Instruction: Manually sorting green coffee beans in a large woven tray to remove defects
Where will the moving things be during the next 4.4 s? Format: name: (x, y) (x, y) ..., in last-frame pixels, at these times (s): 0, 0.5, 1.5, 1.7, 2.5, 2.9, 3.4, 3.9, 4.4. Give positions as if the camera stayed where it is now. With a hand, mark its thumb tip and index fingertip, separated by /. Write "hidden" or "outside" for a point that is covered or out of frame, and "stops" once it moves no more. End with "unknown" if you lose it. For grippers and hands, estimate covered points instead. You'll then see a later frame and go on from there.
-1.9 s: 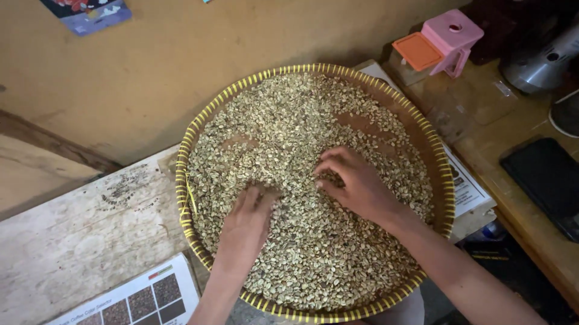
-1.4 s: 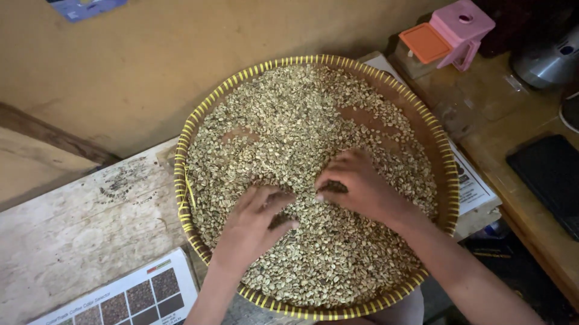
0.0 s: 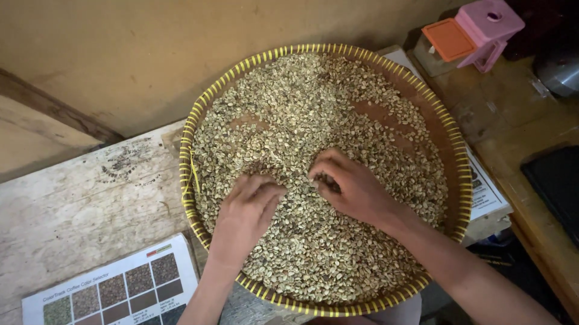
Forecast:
left hand: (279, 196)/(286, 194) (299, 217)/(299, 217) (308, 228)/(311, 217) (301, 219)/(302, 217) (311, 221)/(317, 220) (303, 221)/(312, 220) (285, 197)/(295, 195) (303, 225)/(305, 222) (302, 223)/(305, 224)
right hand: (316, 181)/(312, 176) (313, 212)/(313, 204) (334, 192)/(332, 188) (337, 212)/(339, 208) (338, 212)/(342, 209) (341, 202)/(337, 198) (333, 191)/(329, 189) (331, 190)/(327, 186) (329, 191)/(325, 186)

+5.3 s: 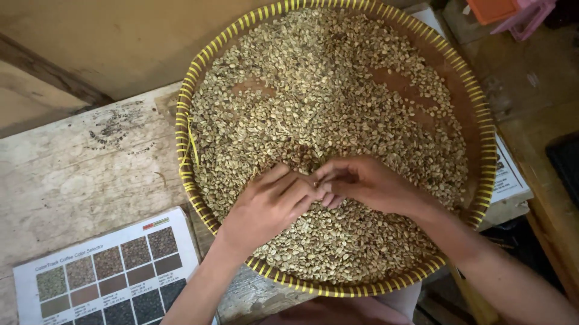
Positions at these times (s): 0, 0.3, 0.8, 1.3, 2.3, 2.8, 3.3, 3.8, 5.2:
small bunch of defective coffee beans: (319, 185) (324, 187) (340, 174) (338, 175) (319, 151) (340, 138) (334, 141) (318, 150) hidden
left hand: (305, 191)/(307, 196) (314, 195)/(312, 196) (314, 230)/(313, 215) (309, 225)/(314, 215) (297, 170)/(306, 164) (332, 215)/(341, 212) (331, 207)/(332, 204) (310, 158)/(312, 153) (349, 256)/(364, 205)
right hand: (326, 191)/(311, 185) (323, 181)/(307, 185) (339, 164)/(322, 173) (331, 174)/(321, 179) (322, 149)/(306, 149) (333, 132)/(318, 128) (326, 135)/(314, 133) (322, 140)/(306, 140) (339, 125)/(327, 111)

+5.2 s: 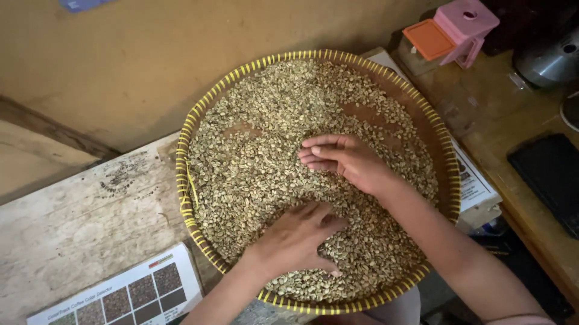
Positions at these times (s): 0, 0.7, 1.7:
left hand: (338, 272)/(345, 223) (289, 187)/(299, 186) (306, 242)/(310, 233)

